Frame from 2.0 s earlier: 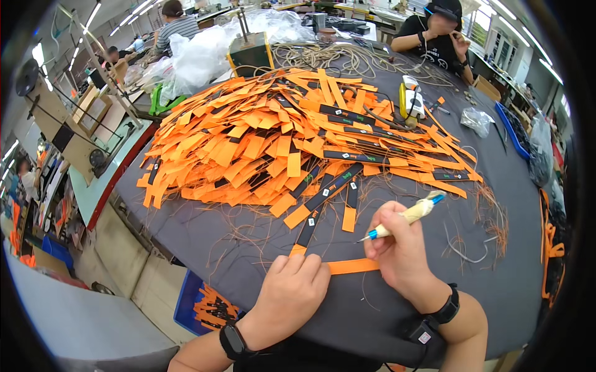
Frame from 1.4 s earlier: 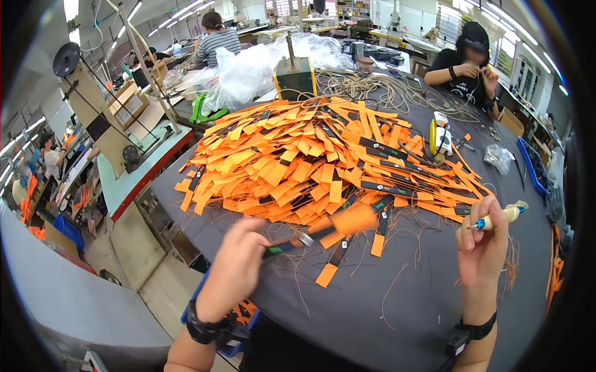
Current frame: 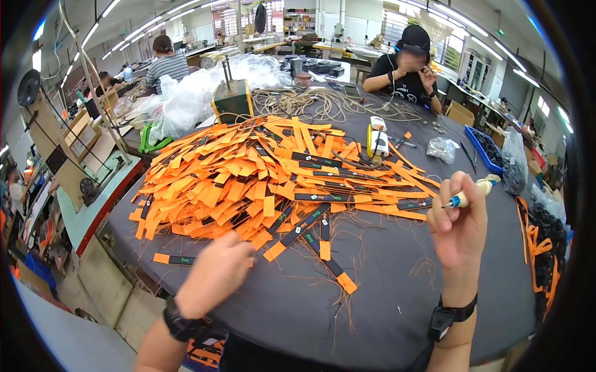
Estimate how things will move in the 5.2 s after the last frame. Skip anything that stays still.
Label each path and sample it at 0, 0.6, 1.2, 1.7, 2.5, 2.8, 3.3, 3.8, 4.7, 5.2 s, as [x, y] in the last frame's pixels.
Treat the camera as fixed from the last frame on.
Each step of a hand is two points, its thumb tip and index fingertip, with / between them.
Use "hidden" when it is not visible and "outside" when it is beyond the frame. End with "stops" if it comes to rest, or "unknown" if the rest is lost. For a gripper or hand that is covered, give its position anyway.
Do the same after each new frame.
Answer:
tape-wrapped blue heat pen: [471, 193] [363, 258] [371, 281] [397, 255] [391, 248] [383, 253] [372, 263] stops
orange strap with black label: [301, 228] [297, 223] [255, 277] [290, 290] [300, 286] stops
orange strap with black label: [322, 255] [321, 246] [338, 243] stops
left hand: [247, 261]/[249, 250] [283, 241]/[276, 231] [244, 293]/[246, 283] [279, 294]/[277, 289] [332, 288]/[337, 278] [328, 284]/[328, 280] [321, 277]/[321, 275] [322, 273]/[320, 272] [322, 272]/[320, 273] [321, 268]/[319, 271]
right hand: [469, 175]/[460, 195] [340, 261]/[341, 268] [351, 295]/[350, 300] [370, 256]/[369, 260] [376, 238]/[371, 247] [358, 250]/[356, 256] [344, 266]/[346, 272] stops

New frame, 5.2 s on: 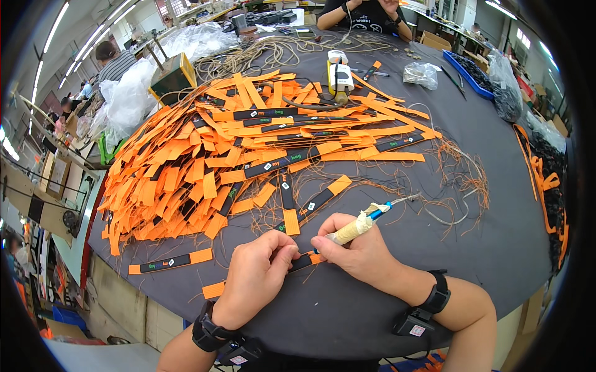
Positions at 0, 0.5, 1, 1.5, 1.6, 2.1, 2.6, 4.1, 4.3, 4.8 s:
tape-wrapped blue heat pen: [353, 229] [357, 223] [353, 230] [359, 221] [359, 222] [351, 233] [343, 242] [375, 228] [367, 231] [361, 232]
orange strap with black label: [268, 272] [273, 264] [266, 266] [267, 265] [266, 265] [265, 260] [263, 259] [262, 266] [259, 285] [263, 286]
left hand: [291, 245]/[291, 248] [278, 267]/[280, 246] [294, 284]/[294, 271] [299, 282]/[306, 271] [299, 282]/[305, 274] [288, 264]/[287, 260] [289, 264]/[288, 260] [273, 268]/[275, 261] [273, 291]/[279, 289] [296, 282]/[291, 273]
right hand: [314, 243]/[322, 244] [319, 231]/[325, 237] [313, 242]/[319, 247] [321, 225]/[324, 230] [321, 225]/[324, 230] [312, 244]/[319, 250] [305, 256]/[314, 256] [333, 230]/[336, 232] [322, 236]/[327, 239] [320, 243]/[326, 250]

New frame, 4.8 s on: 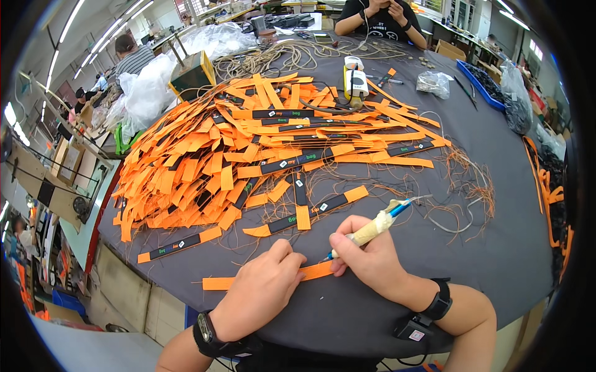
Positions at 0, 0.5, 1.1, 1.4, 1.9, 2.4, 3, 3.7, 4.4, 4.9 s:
tape-wrapped blue heat pen: [369, 231] [355, 243] [353, 245] [373, 224] [361, 238] [356, 244] [356, 243] [396, 208] [412, 186] [421, 178]
orange strap with black label: [271, 278] [271, 279] [269, 279] [275, 277] [271, 280] [269, 281] [269, 281] [248, 282] [176, 233] [176, 233]
orange strap with black label: [300, 189] [300, 189] [300, 189] [300, 189] [300, 189] [300, 189] [300, 189] [300, 189] [299, 192] [278, 269]
left hand: [303, 276]/[299, 267] [300, 271]/[296, 268] [298, 267]/[295, 265] [285, 254]/[282, 241] [308, 266]/[300, 265] [305, 265]/[299, 263] [297, 255]/[295, 257] [234, 289]/[226, 285] [309, 195]/[297, 170] [263, 274]/[272, 254]
right hand: [329, 239]/[334, 246] [317, 254]/[326, 258] [314, 256]/[325, 259] [338, 225]/[339, 237] [323, 249]/[328, 256] [317, 256]/[326, 260] [319, 254]/[327, 258] [375, 201]/[372, 216] [390, 176]/[387, 186] [400, 165]/[392, 177]

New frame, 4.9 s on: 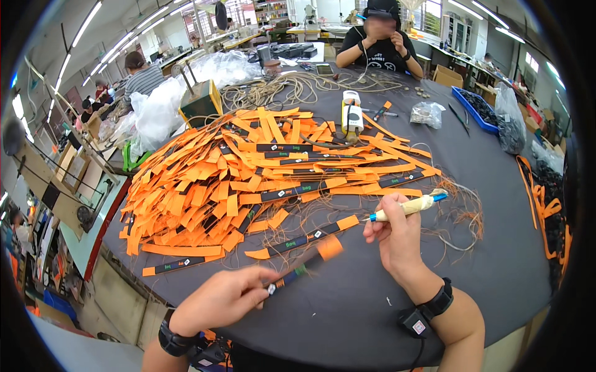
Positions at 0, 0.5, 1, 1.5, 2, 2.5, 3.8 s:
tape-wrapped blue heat pen: [407, 207] [374, 236] [389, 223] [395, 217] [375, 233] [363, 240] [366, 239]
orange strap with black label: [277, 285] [283, 278] [296, 278] [298, 285] [301, 282] [298, 284] [303, 280]
left hand: [263, 289]/[272, 273] [296, 284]/[299, 271] [330, 281]/[325, 270] [336, 281]/[330, 275] [322, 264]/[318, 268] [321, 262]/[317, 267] [320, 258]/[316, 263]
right hand: [388, 196]/[381, 207] [343, 235]/[343, 242] [364, 217]/[361, 227] [372, 208]/[369, 220] [342, 242]/[343, 249] [333, 251]/[339, 257] [335, 248]/[339, 255]

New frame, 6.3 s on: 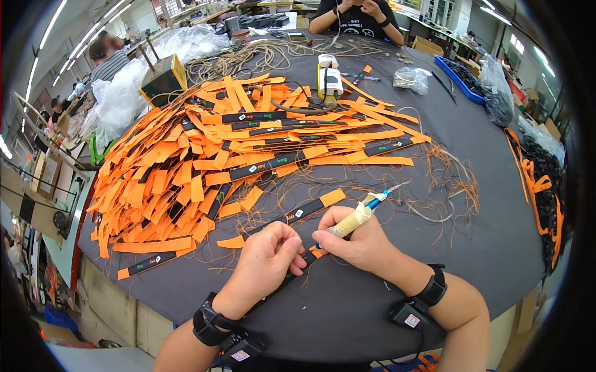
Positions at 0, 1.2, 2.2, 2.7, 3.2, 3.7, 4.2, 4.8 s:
tape-wrapped blue heat pen: hidden [348, 218] [371, 198] [364, 215] [341, 241] [339, 245] stops
orange strap with black label: [284, 276] [277, 280] [276, 276] [254, 286] [251, 288] stops
left hand: [300, 237]/[298, 244] [281, 294]/[272, 277] [277, 291]/[273, 276] [249, 303]/[259, 285] [283, 279]/[285, 271] [286, 277]/[281, 275] [284, 277]/[280, 274] [281, 275]/[276, 272]

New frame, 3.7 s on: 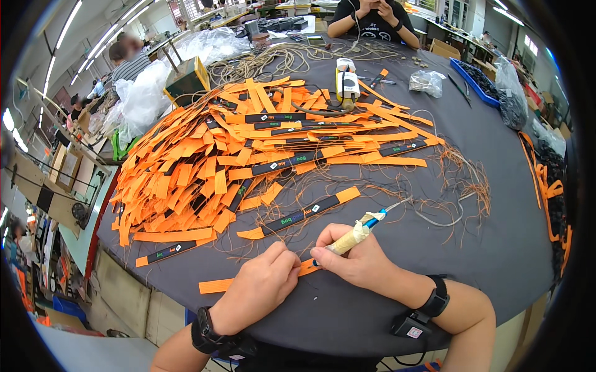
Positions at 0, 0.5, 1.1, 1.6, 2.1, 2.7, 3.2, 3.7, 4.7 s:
tape-wrapped blue heat pen: [350, 239] [346, 243] [349, 241] [346, 242] [357, 231] [385, 210] [391, 201] [392, 199] [409, 179]
orange strap with black label: [176, 248] [176, 248] [176, 248] [176, 248] [176, 248] [176, 248] [176, 248] [166, 285] [158, 335]
orange strap with black label: [173, 236] [173, 236] [173, 236] [173, 236] [173, 236] [173, 236] [173, 236] [163, 281] [157, 336]
orange strap with black label: [265, 278] [263, 279] [263, 279] [261, 280] [266, 276] [255, 283] [171, 238] [191, 254] [162, 335]
left hand: [299, 270]/[293, 267] [297, 269]/[292, 266] [294, 267]/[289, 264] [292, 266]/[288, 262] [273, 241]/[269, 242] [255, 289]/[242, 281] [173, 261]/[164, 246] [181, 266]/[178, 255] [164, 334]/[159, 322]
right hand: [312, 253]/[320, 256] [309, 261]/[316, 258] [308, 256]/[317, 257] [305, 258]/[314, 256] [320, 237]/[324, 243] [359, 207]/[361, 217] [370, 193]/[370, 206] [371, 190]/[373, 204] [392, 171]/[389, 181]

